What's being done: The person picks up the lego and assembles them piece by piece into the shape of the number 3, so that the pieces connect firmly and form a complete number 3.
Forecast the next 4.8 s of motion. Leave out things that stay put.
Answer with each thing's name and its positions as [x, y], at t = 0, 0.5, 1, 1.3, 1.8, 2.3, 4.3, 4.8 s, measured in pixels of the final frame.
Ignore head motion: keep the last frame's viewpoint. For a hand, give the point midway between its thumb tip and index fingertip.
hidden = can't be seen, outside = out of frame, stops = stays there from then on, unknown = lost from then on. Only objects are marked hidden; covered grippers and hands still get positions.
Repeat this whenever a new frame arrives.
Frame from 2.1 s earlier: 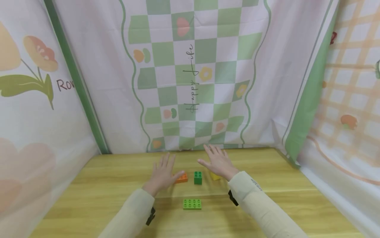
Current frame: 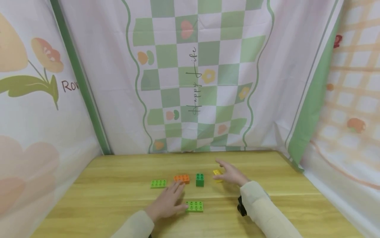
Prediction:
yellow square lego brick: [218, 176] [218, 176] [218, 176] [218, 176] [219, 175] [218, 175] [212, 166] [210, 166]
left hand: [194, 194] [196, 199] [197, 206] stops

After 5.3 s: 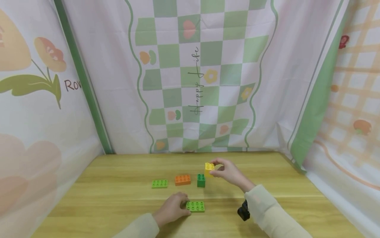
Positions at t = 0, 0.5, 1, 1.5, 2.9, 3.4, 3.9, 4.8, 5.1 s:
yellow square lego brick: [210, 169] [207, 172] [205, 176] [203, 182] [200, 196] [200, 199] [200, 200] stops
right hand: [217, 167] [215, 170] [212, 174] [211, 179] [208, 194] [208, 196] [207, 198] [207, 201] [207, 202]

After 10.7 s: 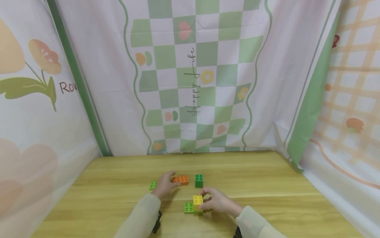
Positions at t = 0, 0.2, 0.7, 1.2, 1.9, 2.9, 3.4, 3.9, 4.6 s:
orange rectangular lego brick: [180, 180] [180, 180] [181, 180] [181, 180] [181, 179] [182, 179] [185, 183] [186, 184] [190, 190]
left hand: [186, 178] [185, 179] [185, 181] [186, 180] [186, 180] [186, 180] [190, 183] [191, 184] [195, 189]

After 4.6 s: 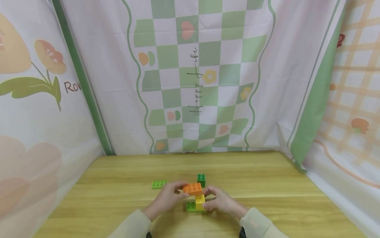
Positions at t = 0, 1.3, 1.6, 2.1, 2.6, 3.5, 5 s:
orange rectangular lego brick: [192, 189] [196, 196] stops
left hand: [197, 189] [201, 195] [202, 195] [203, 197] stops

